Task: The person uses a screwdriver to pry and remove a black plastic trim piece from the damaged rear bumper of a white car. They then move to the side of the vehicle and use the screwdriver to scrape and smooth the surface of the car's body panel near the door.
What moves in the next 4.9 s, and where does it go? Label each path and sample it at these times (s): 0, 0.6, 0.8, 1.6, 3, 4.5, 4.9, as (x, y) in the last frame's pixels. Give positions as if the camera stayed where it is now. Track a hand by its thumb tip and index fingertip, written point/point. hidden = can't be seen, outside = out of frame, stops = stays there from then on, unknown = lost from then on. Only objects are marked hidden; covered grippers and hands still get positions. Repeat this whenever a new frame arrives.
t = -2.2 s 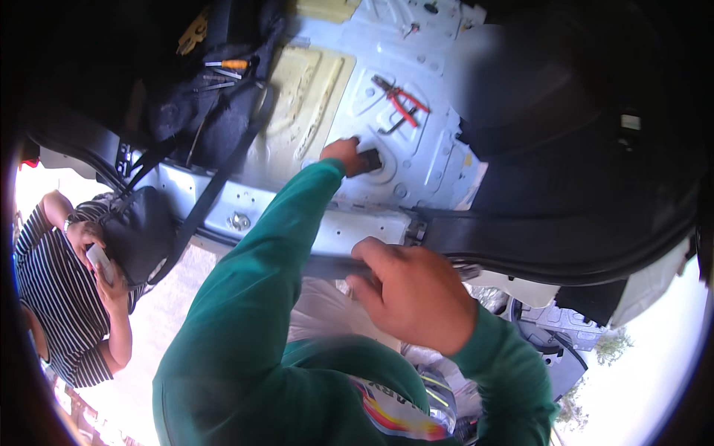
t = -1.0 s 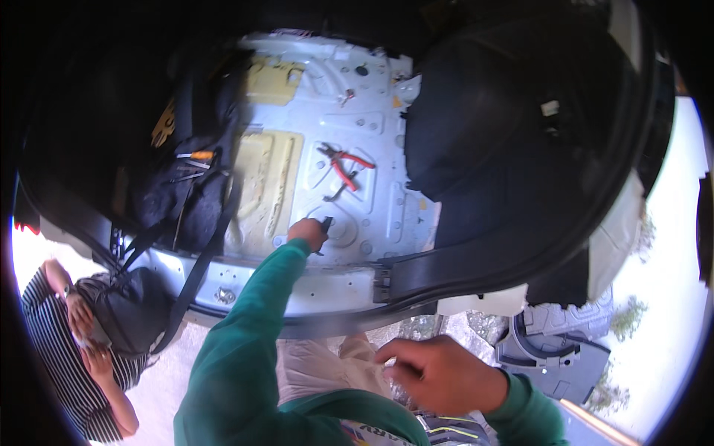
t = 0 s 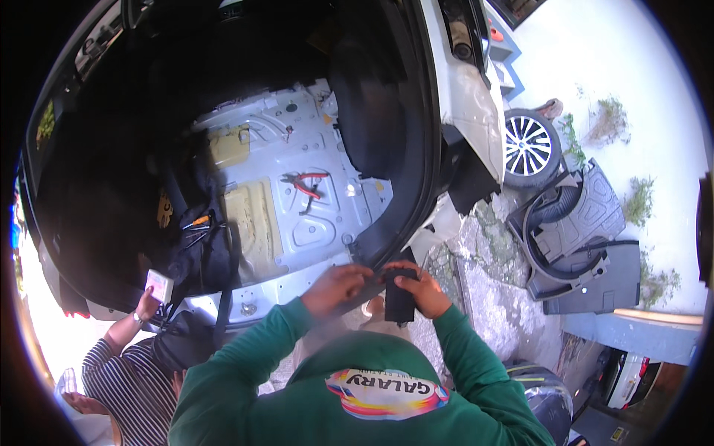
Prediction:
screwdriver with translucent handle: hidden (392, 318) (418, 262) (437, 323) (395, 300) (446, 273) (418, 249)
small flat black rectangular device: (399, 294) (401, 293) (403, 288) (457, 312) (398, 317) (441, 309) (414, 292)
large black trunk trim panel with white padded backing: (379, 123) (379, 123) (379, 123) (379, 123) (393, 154) (374, 123) (376, 125)
left hand: (360, 283)/(368, 277) (382, 270)/(391, 258) (384, 270)/(395, 258) (362, 257)/(346, 246) (353, 272)/(366, 233) (378, 65)/(394, 50) (426, 81)/(398, 60)
right hand: (394, 282)/(387, 271) (411, 283)/(382, 268) (412, 276)/(373, 253) (470, 301)/(440, 276) (379, 295)/(385, 306) (435, 278)/(429, 288) (426, 239)/(399, 271)

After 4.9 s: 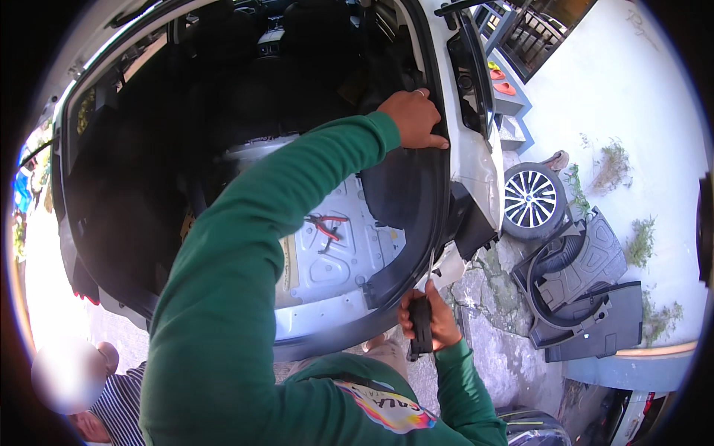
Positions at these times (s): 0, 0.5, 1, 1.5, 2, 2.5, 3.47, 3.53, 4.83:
screwdriver with translucent handle: (427, 288) (434, 213) (442, 222) (445, 208) (398, 267) (443, 232) (397, 281) (396, 282) (420, 326)
small flat black rectangular device: (421, 324) (426, 254) (442, 266) (452, 246) (420, 236) (449, 263) (388, 306) (385, 305) (417, 347)
large black trunk trim panel with white padded backing: (399, 178) (401, 171) (404, 179) (407, 185) (405, 175) (408, 178) (383, 160) (383, 162) (298, 154)
left hand: (444, 145)/(423, 124) (432, 161)/(425, 138) (416, 163)/(423, 139) (415, 168)/(424, 153) (408, 168)/(421, 152) (419, 187)/(429, 167) (379, 167)/(369, 150) (378, 165)/(367, 149) (260, 87)/(260, 68)
right hand: (435, 279)/(409, 305) (435, 207)/(415, 235) (444, 219)/(431, 248) (444, 203)/(438, 232) (435, 195)/(414, 211) (442, 220)/(437, 250) (400, 275)/(388, 294) (392, 274)/(379, 291) (417, 319)/(410, 338)

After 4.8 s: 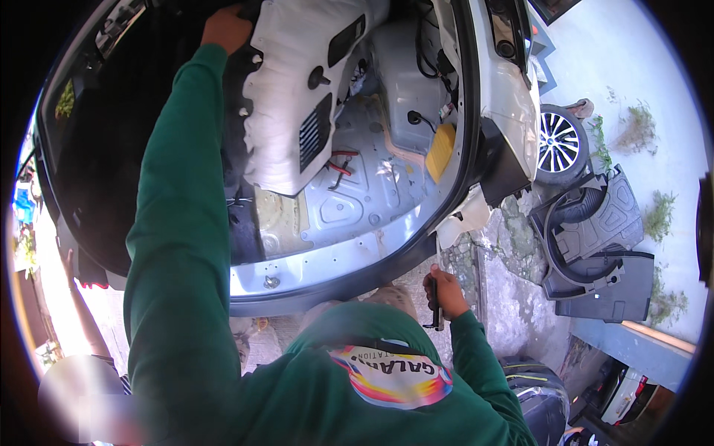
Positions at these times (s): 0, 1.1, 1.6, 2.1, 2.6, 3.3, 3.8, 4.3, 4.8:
screwdriver with translucent handle: (437, 273) (472, 300) (468, 302) (456, 287) (452, 285) (452, 301) (448, 306) (451, 311) hidden
small flat black rectangular device: (434, 297) (470, 324) (466, 317) (461, 309) (457, 301) (459, 316) hidden hidden hidden
large black trunk trim panel with white padded backing: (296, 89) (295, 74) (298, 68) (296, 59) (297, 66) (298, 98) (289, 116) (289, 118) (322, 124)
left hand: (242, 24)/(241, 6) (251, 10)/(257, 4) (252, 16)/(261, 6) (245, 12)/(251, 4) (246, 18)/(256, 3) (261, 11)/(261, 6) (257, 10)/(253, 6) (248, 17)/(252, 4) (274, 30)/(270, 14)
right hand: (434, 266)/(427, 286) (468, 301)/(462, 320) (463, 304)/(463, 321) (450, 286)/(454, 306) (441, 281)/(448, 302) (448, 301)/(452, 320) (445, 309)/(448, 327) (446, 315)/(448, 330) (469, 336)/(466, 343)

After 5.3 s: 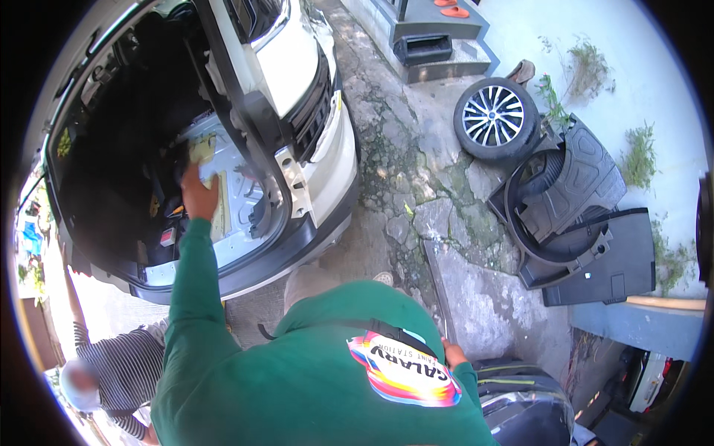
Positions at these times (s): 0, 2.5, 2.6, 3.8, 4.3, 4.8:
screwdriver with translucent handle: hidden (286, 202) (286, 201) (503, 292) (490, 176) (448, 45)
small flat black rectangular device: hidden (278, 222) (278, 222) (507, 313) (491, 193) (448, 57)
large black trunk trim panel with white padded backing: (229, 128) (178, 138) (178, 138) (221, 130) hidden hidden
left hand: (213, 174)/(198, 157) (148, 122)/(142, 130) (147, 122)/(142, 131) (188, 137)/(169, 148) (424, 130)/(419, 117) (448, 55)/(435, 46)
right hand: (444, 336)/(439, 351) (278, 204)/(287, 221) (277, 205)/(287, 221) (496, 285)/(493, 299) (487, 166)/(482, 183) (444, 41)/(437, 50)

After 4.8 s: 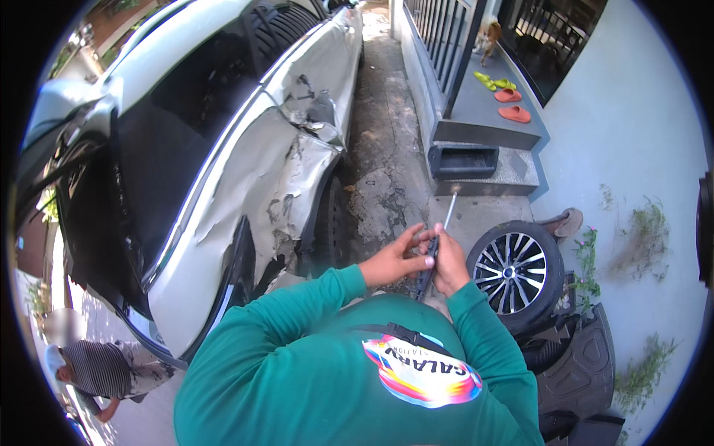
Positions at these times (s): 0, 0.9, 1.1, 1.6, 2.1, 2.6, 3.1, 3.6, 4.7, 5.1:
screwdriver with translucent handle: (442, 232) (477, 181) (478, 194) (478, 209) (463, 185) (455, 146) (358, 149) (388, 206) (405, 228) (404, 233)
small flat black rectangular device: (430, 259) (440, 159) (439, 165) hidden hidden hidden hidden hidden hidden hidden
broken car door handle: (303, 86) (303, 86) (303, 86) (303, 86) (303, 86) (303, 86) (303, 86) (290, 100) (301, 99) (302, 97)
left hand: (425, 264)/(422, 230) (444, 156)/(446, 155) (437, 167)/(441, 164) (441, 179)/(442, 175) (359, 175)/(351, 177) (420, 166)/(407, 164) (376, 153)/(365, 149) (403, 198)/(395, 202) (417, 217)/(412, 221) (416, 221)/(411, 225)
right hand: (437, 225)/(422, 238) (475, 172)/(470, 172) (478, 186)/(473, 186) (478, 205)/(473, 203) (468, 175)/(464, 177) (449, 144)/(446, 148) (363, 105)/(345, 96) (294, 104)/(285, 101) (313, 112)/(309, 111) (314, 109)/(308, 110)

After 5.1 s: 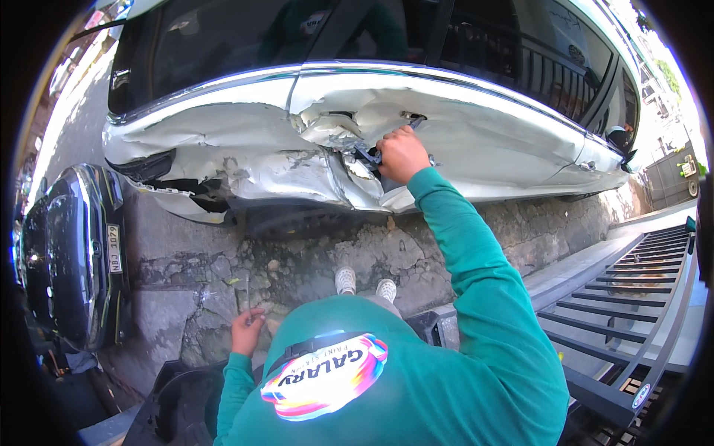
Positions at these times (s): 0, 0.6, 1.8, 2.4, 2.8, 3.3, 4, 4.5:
screwdriver with translucent handle: (249, 307) (256, 311) (248, 320) (248, 302) (236, 299) (235, 301) (236, 346) hidden
broken car door handle: (396, 138) (396, 141) (425, 150) (406, 147) (406, 147) (406, 147) (406, 147) hidden
left hand: (263, 319)/(263, 313) (266, 322)/(266, 316) (258, 330)/(257, 326) (254, 314)/(255, 308) (244, 316)/(243, 310) (242, 321)/(240, 313) (241, 363)/(239, 356) (259, 421)/(258, 419)
right hand: (388, 164)/(385, 155) (386, 163)/(386, 156) (436, 169)/(434, 165) (398, 205)/(405, 190) (352, 178)/(356, 169) (348, 174)/(352, 165) (343, 167)/(352, 154) (355, 163)/(368, 150)

